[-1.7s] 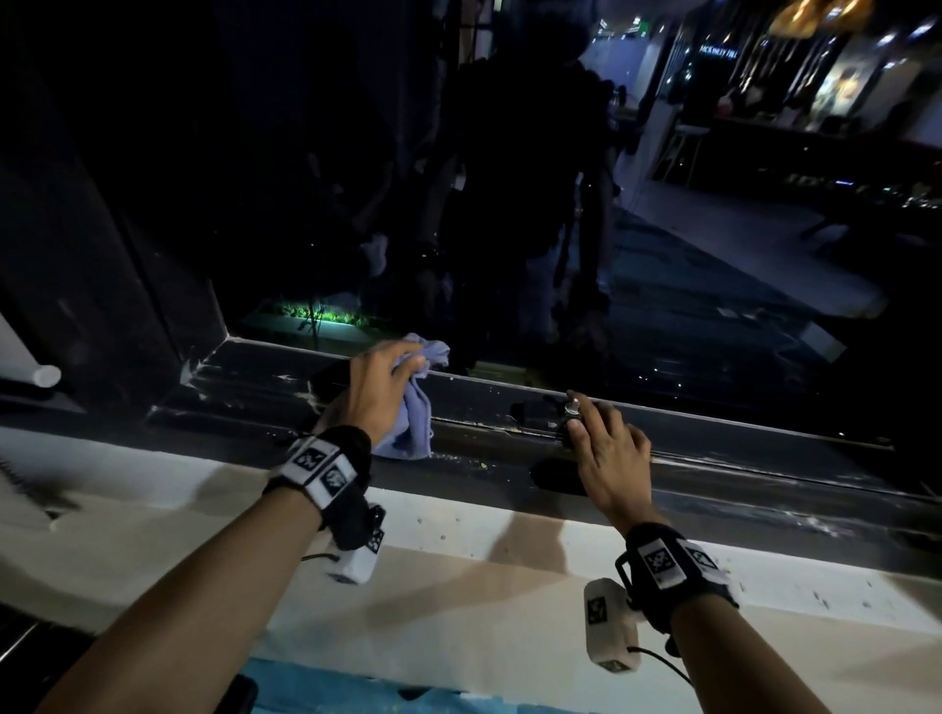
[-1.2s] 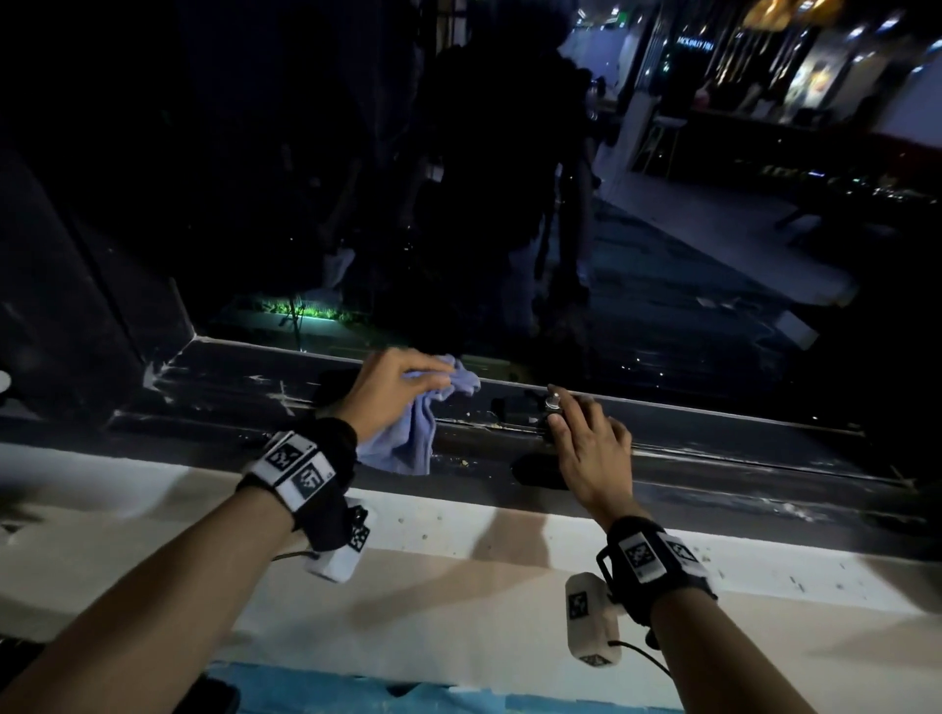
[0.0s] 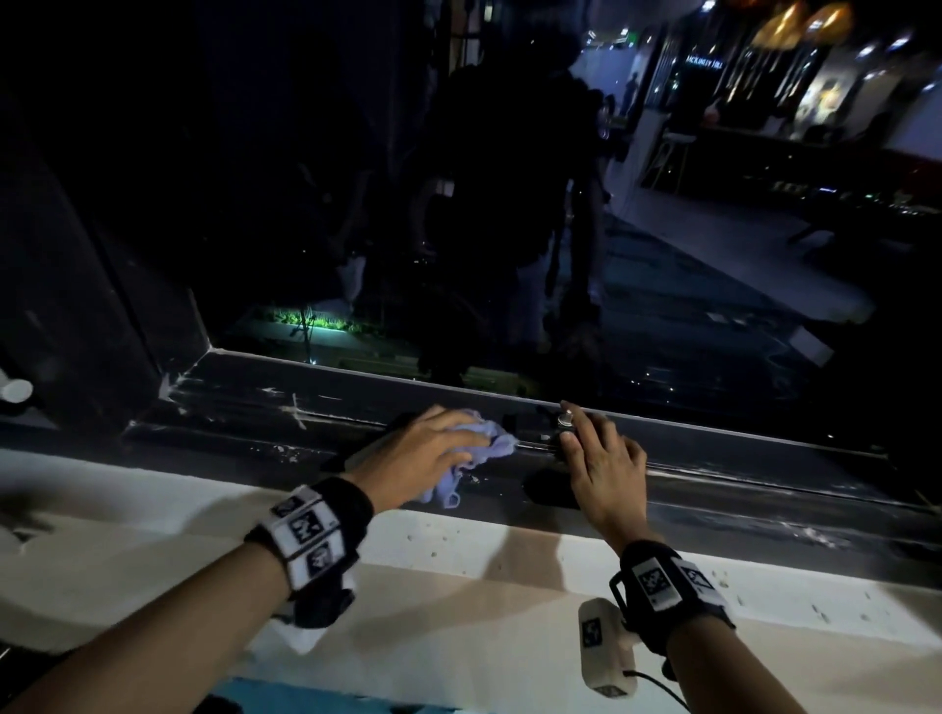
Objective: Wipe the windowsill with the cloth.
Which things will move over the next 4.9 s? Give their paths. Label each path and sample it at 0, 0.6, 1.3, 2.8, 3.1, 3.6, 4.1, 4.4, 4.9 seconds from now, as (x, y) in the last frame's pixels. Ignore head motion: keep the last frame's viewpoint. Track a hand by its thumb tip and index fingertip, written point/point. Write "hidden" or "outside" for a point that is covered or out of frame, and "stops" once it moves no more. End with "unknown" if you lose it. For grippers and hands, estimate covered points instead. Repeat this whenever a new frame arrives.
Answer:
light purple cloth: (462, 453) (441, 452) (378, 442) (442, 446) (427, 437) (434, 453) (428, 447) (467, 458) (469, 462)
left hand: (464, 458)/(489, 443) (467, 438)/(482, 434) (415, 436)/(420, 423) (488, 435)/(484, 423) (462, 404)/(464, 394) (470, 432)/(481, 428) (470, 418)/(477, 417) (503, 436)/(509, 436) (510, 447)/(516, 444)

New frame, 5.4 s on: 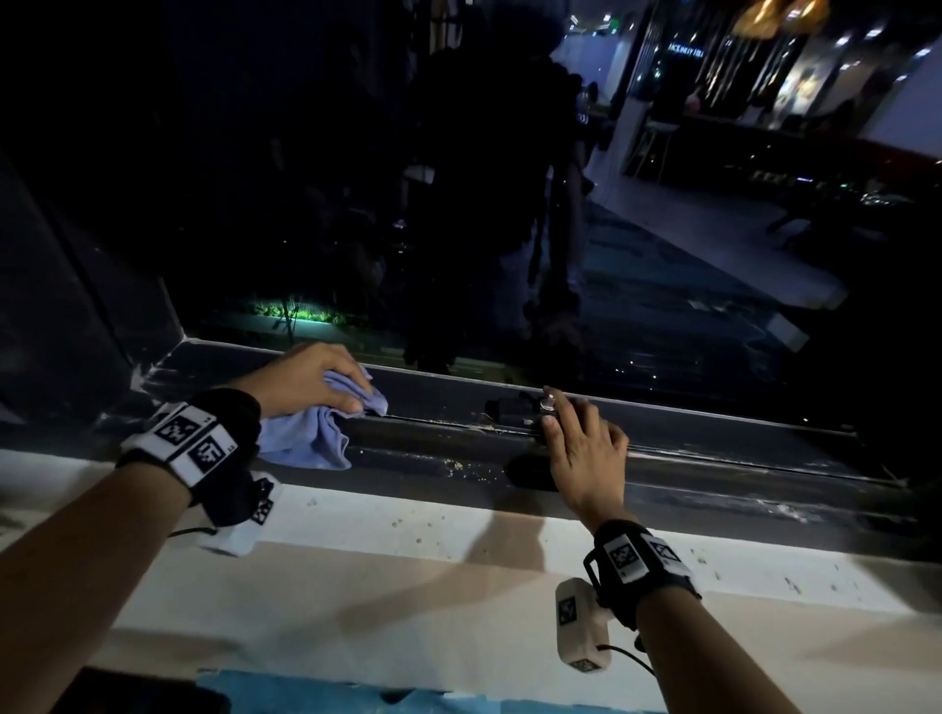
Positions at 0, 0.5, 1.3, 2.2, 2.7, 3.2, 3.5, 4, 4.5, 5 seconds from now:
light purple cloth: (321, 424) (407, 437) (453, 446) (440, 449) (440, 440) (321, 405) (410, 425) (236, 392) (261, 395) (465, 443)
left hand: (363, 409)/(372, 394) (457, 419)/(456, 409) (472, 475)/(500, 444) (478, 435)/(491, 423) (471, 425)/(482, 395) (329, 365)/(322, 341) (413, 401)/(407, 373) (247, 372)/(215, 344) (254, 365)/(237, 344) (473, 436)/(473, 409)

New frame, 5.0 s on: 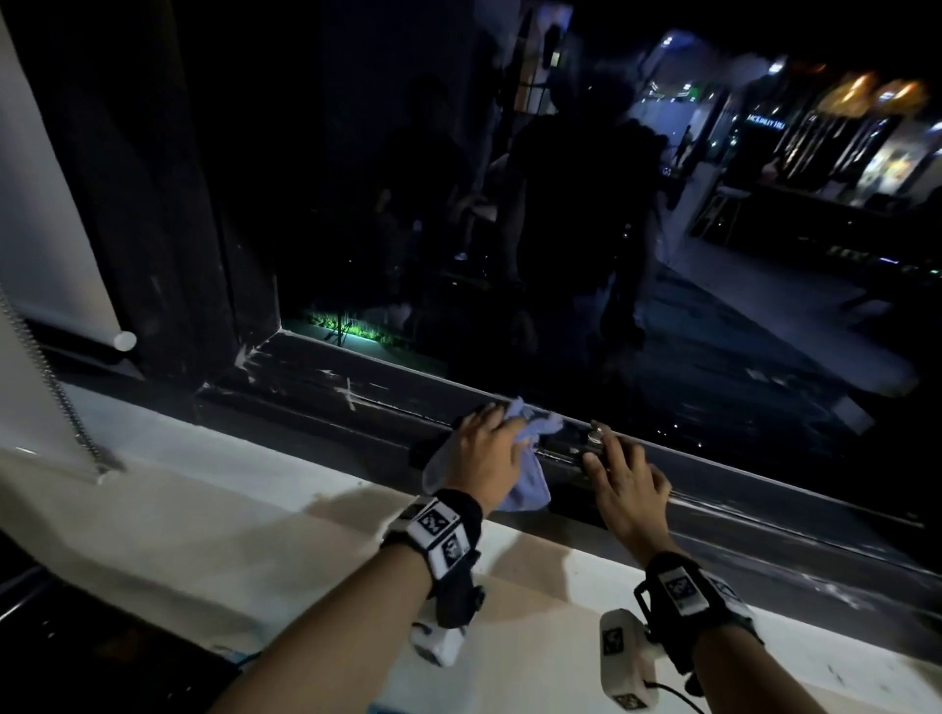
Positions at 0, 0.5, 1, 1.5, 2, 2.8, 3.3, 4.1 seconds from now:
light purple cloth: (509, 461) (503, 459) (389, 394) (483, 438) (360, 413) (254, 405) (271, 416) (274, 415)
left hand: (518, 456)/(521, 431) (517, 434)/(528, 413) (392, 366)/(394, 348) (512, 429)/(530, 430) (376, 372)/(392, 364) (189, 431)/(194, 410) (201, 469)/(197, 434) (219, 435)/(228, 406)
right hand: (591, 453)/(599, 426) (593, 459)/(598, 428) (590, 424)/(578, 407) (560, 442)/(551, 420) (342, 413)/(390, 357) (217, 435)/(216, 414) (235, 447)/(235, 410) (234, 434)/(238, 409)

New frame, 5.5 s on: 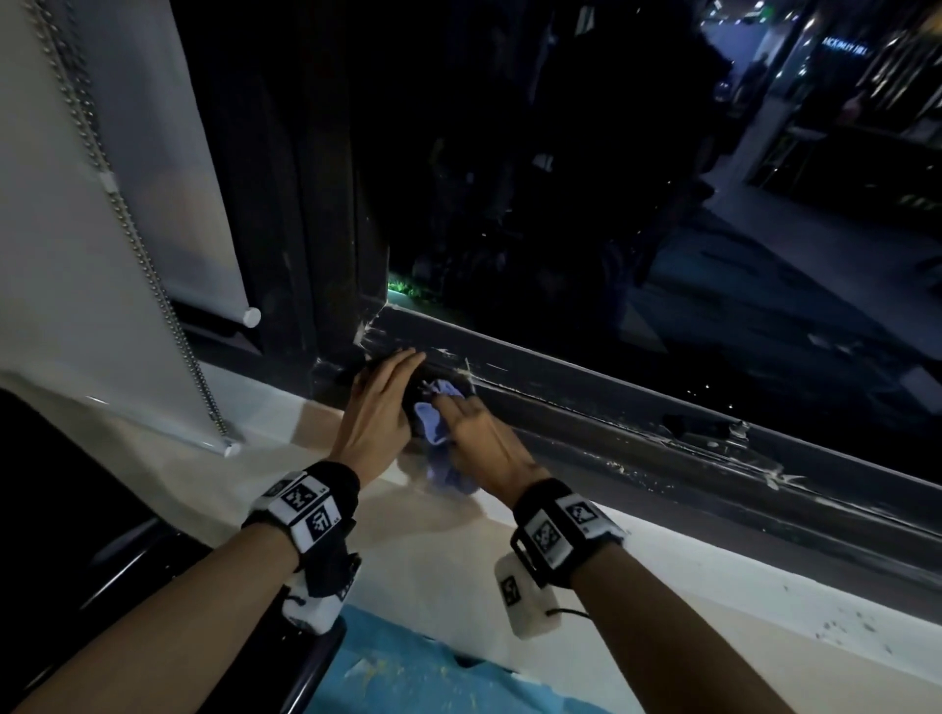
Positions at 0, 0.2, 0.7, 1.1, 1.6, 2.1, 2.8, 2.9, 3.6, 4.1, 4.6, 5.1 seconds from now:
light purple cloth: (443, 428) (512, 456) (500, 431) (414, 410) (564, 460) (514, 434) (549, 430) (540, 435) (640, 479) (624, 477) (606, 471) (713, 512)
left hand: (400, 406)/(417, 354) (419, 408)/(435, 389) (517, 386)/(509, 346) (417, 402)/(387, 373) (570, 480)/(574, 446) (531, 443)/(529, 432) (535, 460)/(535, 413) (530, 457)/(533, 413) (609, 497)/(627, 454) (636, 481)/(617, 461) (614, 467)/(585, 451) (715, 506)/(704, 485)
right hand: (455, 458)/(433, 415) (507, 454)/(506, 420) (498, 427)/(502, 393) (695, 422)/(706, 370) (830, 494)/(821, 449) (828, 497)/(828, 461) (823, 500)/(811, 463) (823, 501)/(810, 462) (827, 500)/(808, 464) (827, 501)/(805, 464) (903, 524)/(889, 486) (885, 536)/(872, 491)

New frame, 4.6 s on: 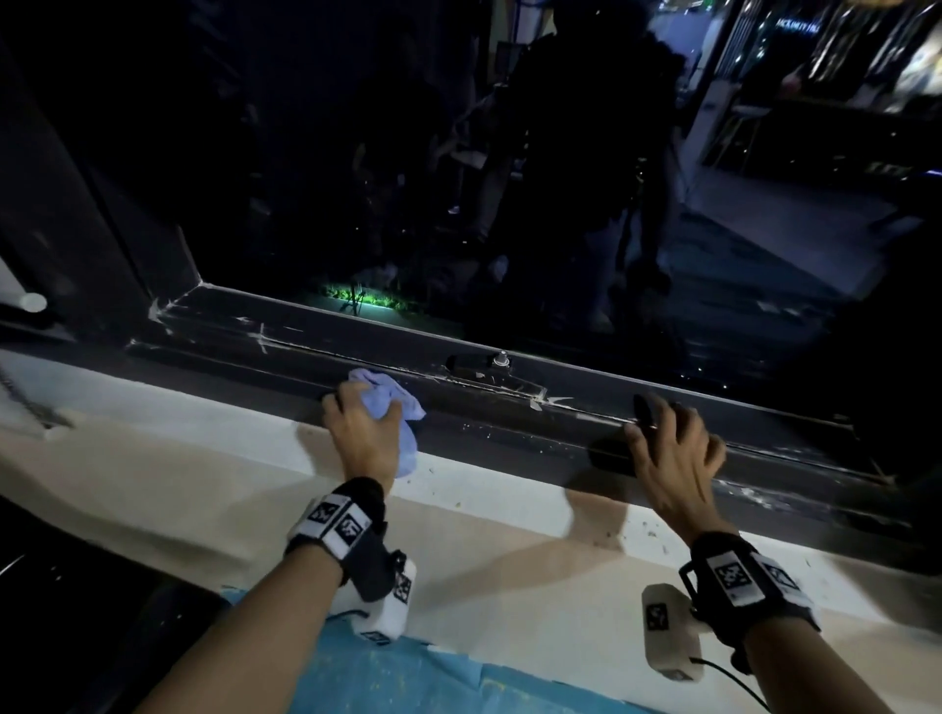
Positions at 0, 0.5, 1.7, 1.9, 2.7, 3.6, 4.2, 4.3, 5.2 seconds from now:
light purple cloth: (390, 412) (478, 437) (557, 447) (613, 480) (624, 479) (911, 552) (927, 569) (917, 561) (842, 530)
left hand: (397, 407)/(368, 396) (480, 431)/(469, 413) (549, 463)/(551, 440) (618, 478)/(622, 459) (636, 484)/(639, 460) (629, 458)/(613, 404) (621, 458)/(619, 403) (622, 459)/(618, 403) (611, 457)/(618, 403)
right hand: (635, 425)/(648, 398) (629, 440)/(641, 406) (630, 441)/(639, 404) (635, 450)/(639, 408) (689, 465)/(692, 437) (883, 550)/(924, 526) (904, 548)/(920, 519) (885, 535)/(918, 512) (869, 506)/(901, 515)

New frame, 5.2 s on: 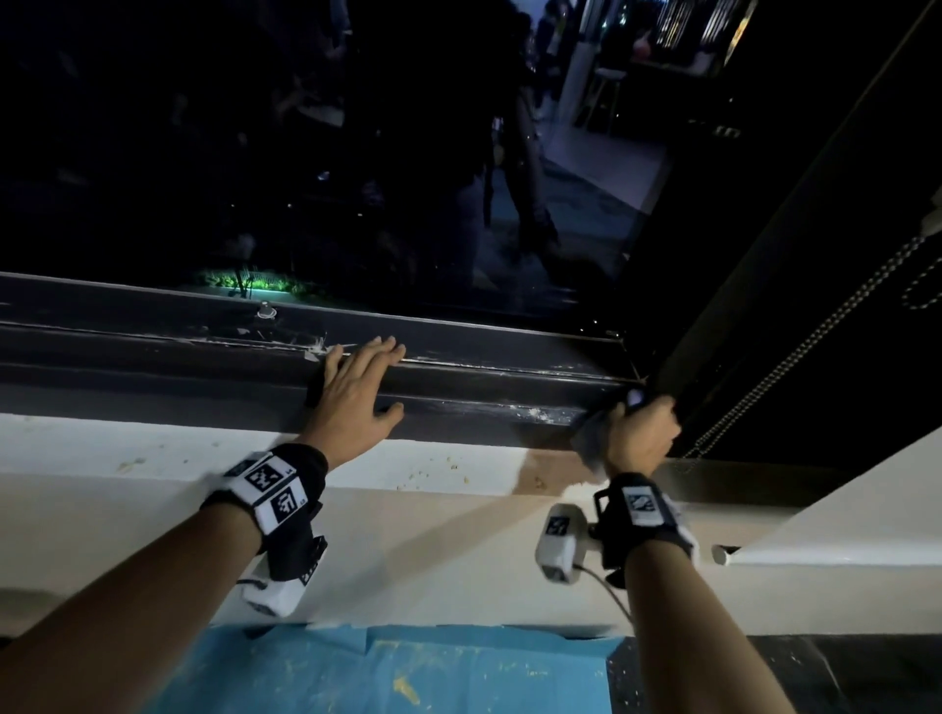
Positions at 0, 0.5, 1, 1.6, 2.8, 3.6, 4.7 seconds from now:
light purple cloth: (608, 431) (646, 435) (636, 431) (629, 423) (497, 431) (494, 423) (349, 398)
left hand: (401, 399)/(400, 344) (398, 400)/(401, 344) (400, 402)/(402, 346) (397, 408)/(400, 348) (317, 370)/(314, 329) (311, 366)/(315, 326) (308, 369)/(313, 327)
right hand: (625, 406)/(649, 410) (668, 418)/(702, 423) (627, 421)/(662, 418) (623, 432)/(645, 406) (495, 424)/(498, 405) (494, 419)/(488, 399) (349, 419)/(361, 386)

